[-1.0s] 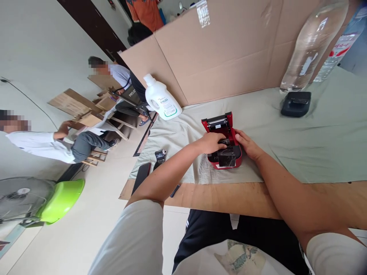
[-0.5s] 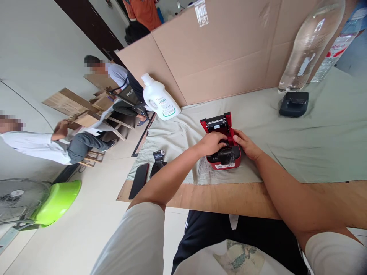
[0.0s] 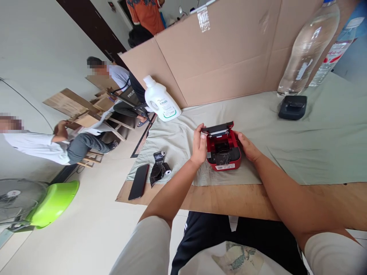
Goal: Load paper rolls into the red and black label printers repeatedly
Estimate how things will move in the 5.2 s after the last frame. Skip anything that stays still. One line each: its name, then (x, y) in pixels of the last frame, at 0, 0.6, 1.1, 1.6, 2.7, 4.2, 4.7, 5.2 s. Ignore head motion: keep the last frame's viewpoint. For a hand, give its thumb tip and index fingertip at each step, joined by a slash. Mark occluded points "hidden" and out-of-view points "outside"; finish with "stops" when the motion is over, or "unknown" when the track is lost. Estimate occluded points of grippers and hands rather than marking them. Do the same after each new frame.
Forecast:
red label printer: (222, 150) (224, 149) (223, 149) (212, 149) (174, 120) stops
black label printer: (292, 107) (292, 107) (292, 107) (292, 107) (292, 107) (222, 146) (230, 150) (231, 151)
left hand: (203, 135)/(205, 124) (207, 156)/(210, 146) (206, 153)/(207, 144) (198, 144)/(200, 137) (203, 129)/(203, 127) (210, 137)/(213, 133) (219, 145)/(222, 135) (221, 149)/(224, 137)
right hand: (239, 132)/(229, 131) (231, 139)/(228, 129) (231, 140)/(228, 130) (232, 143)/(226, 130) (218, 155)/(218, 145) (216, 157)/(227, 135) (228, 148)/(237, 133) (229, 152)/(237, 133)

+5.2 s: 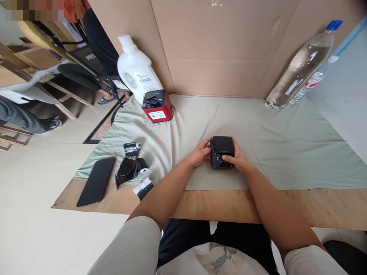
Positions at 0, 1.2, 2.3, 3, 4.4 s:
black label printer: (222, 153) (222, 159) stops
white and black paper roll: (143, 188) (143, 188) (143, 188) (143, 188) (221, 154)
black paper roll with short tail: hidden (221, 159) (222, 154) (156, 174) (161, 171)
left hand: (213, 151)/(216, 137) (212, 144)/(209, 149) (221, 157)/(222, 150) (136, 168)/(150, 163) (220, 156)/(223, 152)
right hand: (222, 155)/(229, 135) (228, 143)/(226, 141) stops

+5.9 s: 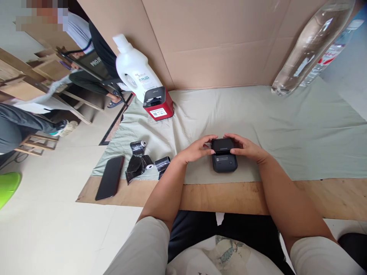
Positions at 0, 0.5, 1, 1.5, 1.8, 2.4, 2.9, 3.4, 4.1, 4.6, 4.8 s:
black label printer: (224, 155) (225, 154) (225, 155) (225, 155) (225, 155) (225, 154) (226, 154) (224, 156) (225, 158) (224, 155) (217, 147)
left hand: (215, 150)/(218, 137) (220, 152)/(220, 143) (220, 146)/(223, 145) (227, 160)/(227, 155) (225, 155)/(225, 156) (230, 165)/(228, 160) (231, 161)/(228, 162) (220, 149)/(216, 140) (223, 153)/(220, 142) (221, 153)/(219, 138) (214, 141)/(211, 134)
right hand: (230, 148)/(223, 136) (231, 133)/(226, 137) (231, 134)/(227, 138) (231, 133)/(227, 138) (231, 133)/(227, 138) (234, 132)/(225, 137) (224, 142)/(223, 137) (222, 150)/(221, 137) (224, 155)/(224, 136) (222, 153)/(223, 134) (224, 145)/(223, 131)

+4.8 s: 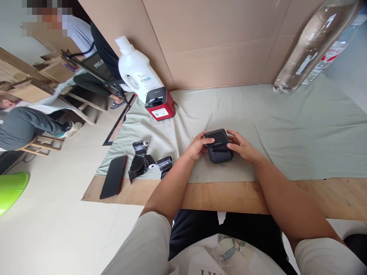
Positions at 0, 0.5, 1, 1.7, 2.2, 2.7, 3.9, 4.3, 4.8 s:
red label printer: (160, 104) (160, 104) (160, 104) (160, 104) (160, 104) (160, 104) (160, 103) (173, 100) (226, 134)
black label printer: (218, 147) (220, 148) (220, 148) (268, 106) (285, 101) (288, 102) stops
left hand: (215, 140)/(212, 133) (218, 142)/(214, 134) (218, 142)/(214, 134) (219, 140)/(215, 144) (217, 141)/(215, 144) (207, 134)/(200, 129) (171, 104)/(147, 99) (177, 102)/(152, 90) (242, 155)/(213, 131)
right hand: (225, 145)/(224, 131) (221, 150)/(219, 144) (222, 147)/(224, 144) (274, 97)/(271, 103) (282, 98)/(293, 91) (215, 146)/(214, 147) (214, 149)/(212, 150) (229, 134)/(226, 135) (245, 126)/(241, 119)

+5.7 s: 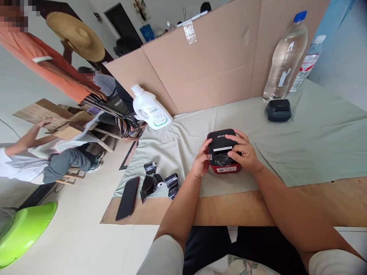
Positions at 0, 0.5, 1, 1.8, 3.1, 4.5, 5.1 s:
black paper roll with long tail: hidden hidden (223, 151) (204, 148) hidden (165, 162) (165, 162)
black paper roll with white end: (150, 167) (150, 167) (150, 167) (150, 167) (189, 181) (227, 154) (224, 150)
left hand: (210, 156)/(212, 139) (211, 157)/(206, 139) (208, 144)/(211, 139) (201, 147)/(201, 138) (185, 189)/(196, 177) (232, 161)/(230, 152) (211, 131)/(208, 119)
right hand: (226, 152)/(231, 159) (231, 148)/(234, 129) (239, 138)/(235, 137) (238, 138)/(235, 139) (238, 138)/(235, 140) (240, 139)/(233, 137) (230, 153)/(230, 152)

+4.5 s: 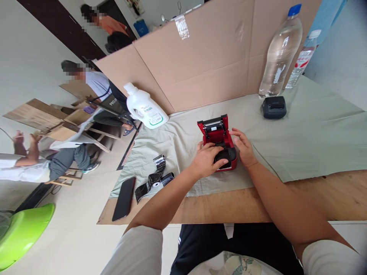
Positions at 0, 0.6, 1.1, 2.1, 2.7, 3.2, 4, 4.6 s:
red label printer: (220, 147) (218, 148) (219, 149) (220, 148) (169, 120) (162, 124) stops
black label printer: (274, 108) (274, 108) (274, 108) (274, 108) (274, 108) (274, 108) (274, 108) (263, 107)
left hand: (227, 159)/(225, 151) (204, 130)/(202, 118) (206, 157)/(209, 147) (212, 159)/(208, 144) (159, 121)/(163, 120) unknown
right hand: (234, 137)/(228, 136) (225, 152)/(225, 151) (225, 151)/(222, 140) (235, 137)/(228, 139) (218, 149)/(216, 147) (217, 153)/(213, 151) (243, 159)/(244, 149) (255, 117)/(272, 102)

